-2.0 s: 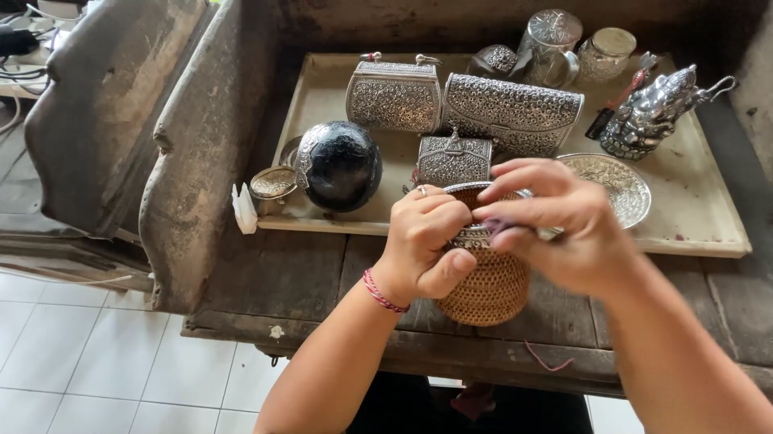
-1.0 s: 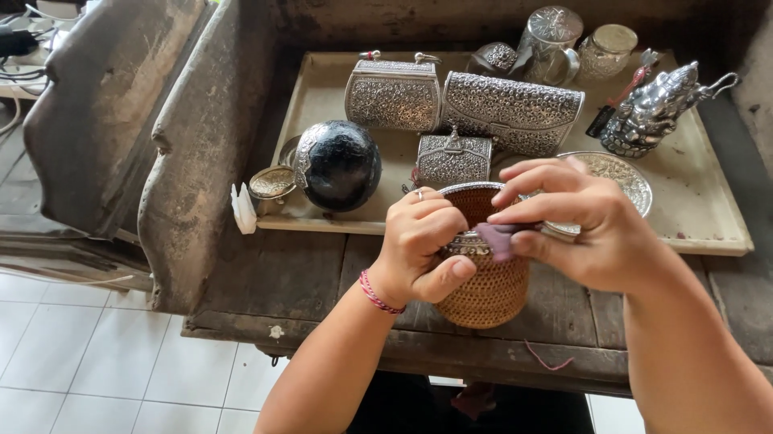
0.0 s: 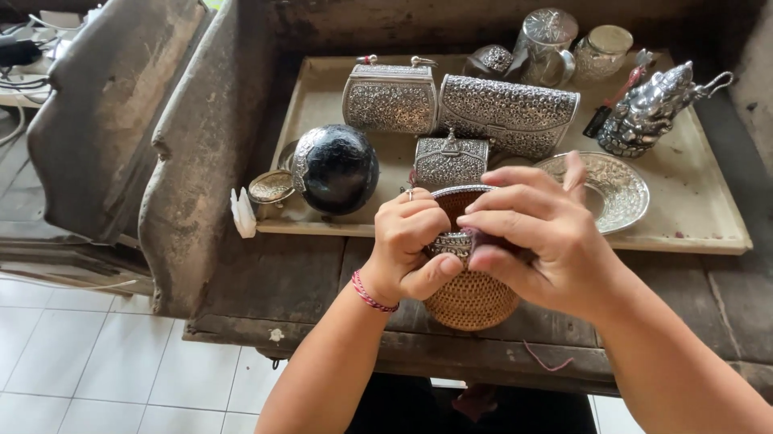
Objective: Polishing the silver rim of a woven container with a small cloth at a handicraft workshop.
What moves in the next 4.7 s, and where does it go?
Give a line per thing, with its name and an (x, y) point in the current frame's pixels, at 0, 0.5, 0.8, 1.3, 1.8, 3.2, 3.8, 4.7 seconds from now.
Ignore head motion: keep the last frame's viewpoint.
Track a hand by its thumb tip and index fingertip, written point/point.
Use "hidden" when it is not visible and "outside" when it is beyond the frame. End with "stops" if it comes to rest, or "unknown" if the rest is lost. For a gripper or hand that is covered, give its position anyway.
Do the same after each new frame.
small purple polishing cloth: (486, 245) (524, 222) (520, 223) (490, 242) (499, 244) (491, 244) (478, 241) (506, 224)
left hand: (455, 262)/(437, 244) (440, 249)/(429, 246) (462, 232)/(454, 237) (463, 230)/(434, 248) (459, 240)/(435, 250) (461, 244)/(435, 245) (453, 229)/(426, 244) (443, 232)/(419, 246)
right hand: (473, 256)/(464, 227) (520, 238)/(500, 232) (500, 234)/(495, 228) (473, 259)/(470, 232) (491, 262)/(480, 238) (492, 244)/(487, 237) (469, 255)/(460, 228) (513, 235)/(490, 224)

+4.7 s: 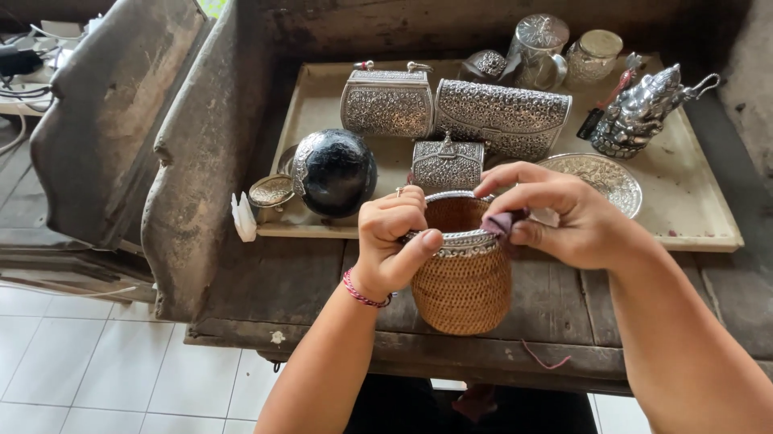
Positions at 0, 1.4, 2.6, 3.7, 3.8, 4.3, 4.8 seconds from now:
woven rattan container with silver rim: (461, 266) (472, 269) (467, 266) (468, 250) stops
left hand: (440, 232)/(418, 246) (448, 231)/(431, 251) (431, 220)/(443, 232) (447, 216)/(423, 246) (447, 215)/(423, 245) (448, 216)/(423, 246) (453, 218)/(432, 246)
right hand: (509, 235)/(487, 224) (515, 240)/(495, 226) (511, 244)/(494, 230) (510, 235)/(492, 220) (510, 234)/(495, 217) (500, 237)/(484, 224) (492, 249)/(479, 228)

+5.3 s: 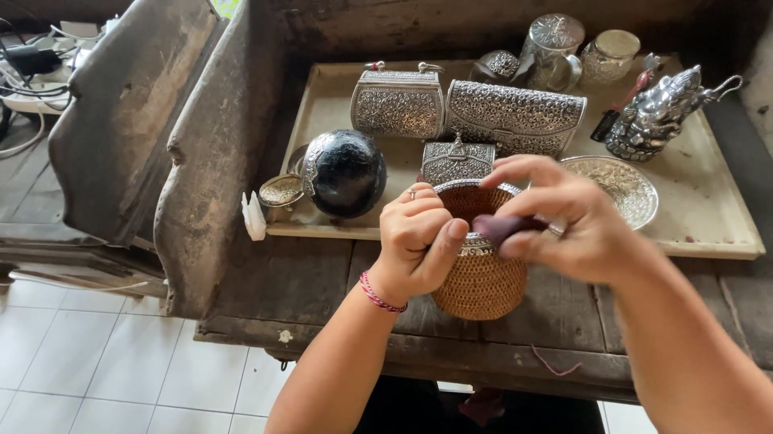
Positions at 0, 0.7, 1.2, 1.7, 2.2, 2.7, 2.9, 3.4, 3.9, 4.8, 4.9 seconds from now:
small purple polishing cloth: (502, 229) (499, 244) (503, 237) (501, 246) (496, 248) (500, 241) (503, 235) (516, 217) (494, 242) (526, 230) (526, 226)
left hand: (462, 219)/(434, 250) (467, 225)/(438, 250) (462, 222)/(432, 248) (462, 225)/(432, 249) (463, 223)/(432, 248) (460, 223)/(430, 247) (458, 221)/(429, 247) (457, 228)/(456, 236) (466, 216)/(454, 240) (466, 228)/(442, 253) (463, 224)/(437, 252)
right hand: (504, 250)/(491, 228) (494, 267)/(488, 240) (499, 259)/(494, 243) (495, 272)/(495, 252) (479, 277)/(487, 253) (489, 269)/(489, 243) (503, 263)/(490, 234) (518, 237)/(506, 218) (491, 245)/(482, 222) (534, 238)/(518, 220) (529, 236)/(516, 224)

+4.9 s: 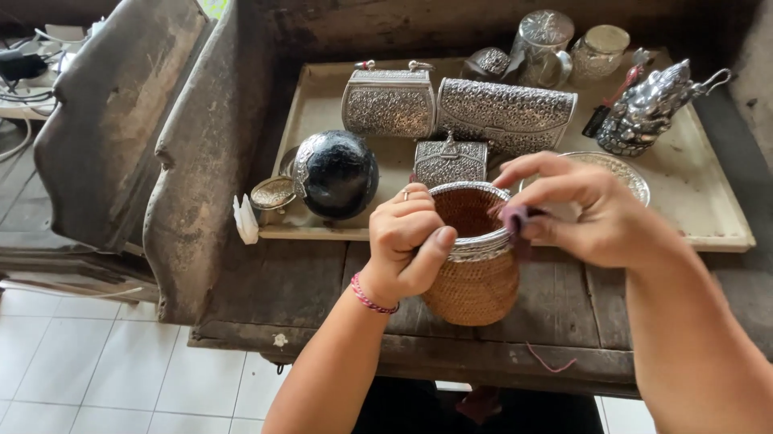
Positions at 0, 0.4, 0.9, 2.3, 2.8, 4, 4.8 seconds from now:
woven rattan container with silver rim: (471, 257) (468, 256) (471, 256) (470, 262) (471, 262) (485, 272) (480, 270)
small purple polishing cloth: (517, 224) (507, 229) (501, 229) (485, 247) (489, 246) (501, 241) (525, 231)
left hand: (453, 225)/(428, 253) (444, 221)/(417, 248) (450, 216)/(448, 233) (455, 225)/(428, 250) (452, 225)/(422, 249) (469, 233)/(461, 253) (456, 235)/(442, 257)
right hand: (521, 234)/(508, 223) (510, 236)/(493, 226) (509, 226)/(500, 224) (481, 257)/(471, 236) (488, 260)/(474, 204) (482, 265)/(493, 241) (521, 251)/(505, 226)

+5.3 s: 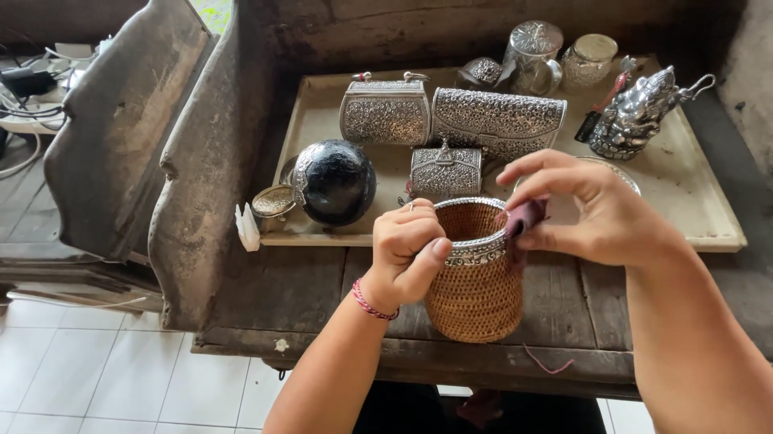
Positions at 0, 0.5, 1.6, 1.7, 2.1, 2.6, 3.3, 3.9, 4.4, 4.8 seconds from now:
woven rattan container with silver rim: (473, 272) (473, 274) (465, 273) (461, 270) (456, 271) (453, 269) (454, 270) (480, 262) stops
small purple polishing cloth: (522, 225) (513, 235) (504, 243) (500, 243) (483, 245) (479, 240) (502, 230) (486, 247) (495, 235) (515, 232)
left hand: (448, 239)/(435, 259) (450, 243)/(434, 262) (432, 231)/(434, 246) (429, 231)/(447, 228) (454, 235)/(445, 243) (447, 230)/(439, 236) (434, 233)/(427, 242) (457, 239)/(457, 251) (447, 229)/(435, 253) (452, 238)/(432, 260)
right hand: (520, 244)/(508, 214) (519, 248)/(505, 222) (509, 246)/(495, 232) (506, 247)/(496, 233) (473, 260)/(486, 242) (469, 259)/(475, 236) (503, 244)/(488, 227) (462, 267)/(481, 246) (488, 248)/(482, 224) (514, 249)/(496, 221)

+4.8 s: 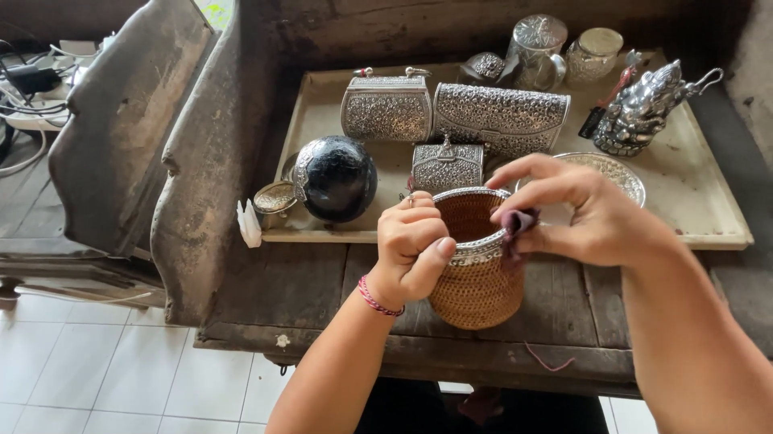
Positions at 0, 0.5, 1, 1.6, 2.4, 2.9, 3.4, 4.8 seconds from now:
small purple polishing cloth: (516, 230) (517, 227) (501, 230) (510, 229) (494, 246) (494, 243) (482, 242) (511, 218)
left hand: (451, 236)/(432, 258) (452, 240)/(432, 259) (447, 233)/(429, 257) (450, 237)/(431, 260) (448, 236)/(433, 258) (448, 235)/(433, 258) (450, 226)/(436, 251) (440, 223)/(431, 243)
right hand: (515, 248)/(497, 219) (520, 246)/(500, 208) (510, 228)/(500, 214) (520, 241)/(505, 212) (499, 263)/(482, 239) (499, 260)/(485, 238) (453, 262)/(466, 240) (510, 234)/(493, 205)

